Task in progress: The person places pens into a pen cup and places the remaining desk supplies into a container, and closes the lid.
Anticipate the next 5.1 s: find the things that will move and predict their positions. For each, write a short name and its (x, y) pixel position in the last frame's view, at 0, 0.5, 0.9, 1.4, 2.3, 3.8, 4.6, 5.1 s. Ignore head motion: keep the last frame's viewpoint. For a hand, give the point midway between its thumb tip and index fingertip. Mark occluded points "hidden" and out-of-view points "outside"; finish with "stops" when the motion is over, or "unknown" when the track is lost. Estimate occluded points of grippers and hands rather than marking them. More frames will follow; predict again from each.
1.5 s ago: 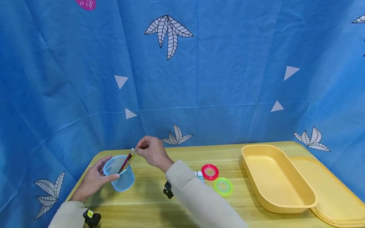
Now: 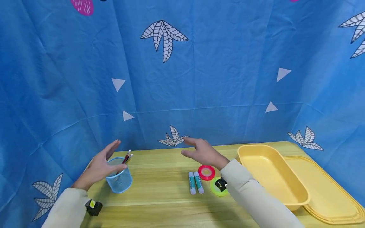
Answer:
white and green glue stick: (192, 183) (192, 183) (192, 183) (192, 183) (192, 183) (193, 182) (193, 180) (198, 174)
left hand: (125, 151) (143, 146) (158, 146) (172, 148) (190, 162) (197, 180) (198, 178) (202, 173)
right hand: (183, 144) (207, 147) (219, 152) (235, 156) (265, 167) (289, 177) stops

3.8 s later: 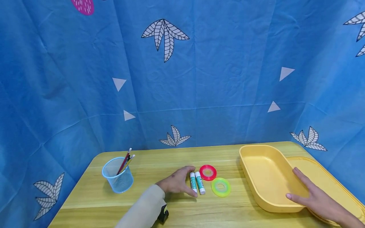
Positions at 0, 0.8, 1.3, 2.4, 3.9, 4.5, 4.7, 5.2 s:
white and green glue stick: (193, 182) (194, 180) (198, 175) (227, 171) (251, 176) (252, 185) stops
left hand: (198, 180) (199, 178) (203, 174) (232, 169) (256, 174) (238, 173) (231, 173) (213, 174)

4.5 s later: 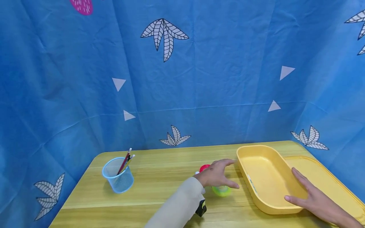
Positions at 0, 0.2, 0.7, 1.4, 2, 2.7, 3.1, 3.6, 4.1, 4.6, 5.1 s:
white and green glue stick: (197, 173) (197, 173) (197, 173) (200, 182) (200, 180) (216, 170) (229, 168) (242, 172) (251, 179) (285, 184) (285, 184)
left hand: (238, 173) (232, 173) (214, 174) (203, 179) (205, 179) (218, 168) (231, 167) (244, 170) (253, 176) (253, 176) (241, 173)

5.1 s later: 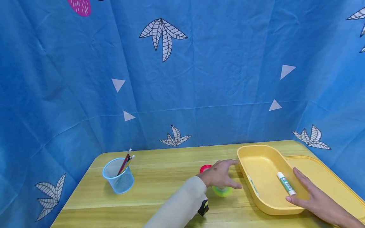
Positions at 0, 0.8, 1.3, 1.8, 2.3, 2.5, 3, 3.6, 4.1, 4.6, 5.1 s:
red tape roll: (206, 169) (206, 169) (206, 169) (209, 173) (209, 173) (209, 172) (214, 167) (227, 165) (240, 169) (247, 172) (253, 176)
left hand: (241, 173) (223, 172) (213, 171) (211, 171) (211, 171) (211, 171) (216, 164) (229, 163) (241, 168) (248, 170) (254, 173)

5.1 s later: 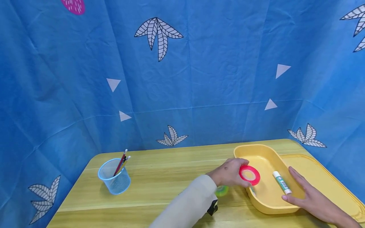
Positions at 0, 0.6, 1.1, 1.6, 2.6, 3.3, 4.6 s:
red tape roll: (249, 175) (263, 183) stops
green tape roll: (221, 190) (221, 190) (221, 190) (221, 190) (219, 186) (233, 176) (249, 182)
left hand: (250, 173) (243, 171) (231, 176) (223, 180) (222, 182) (235, 174) (251, 174)

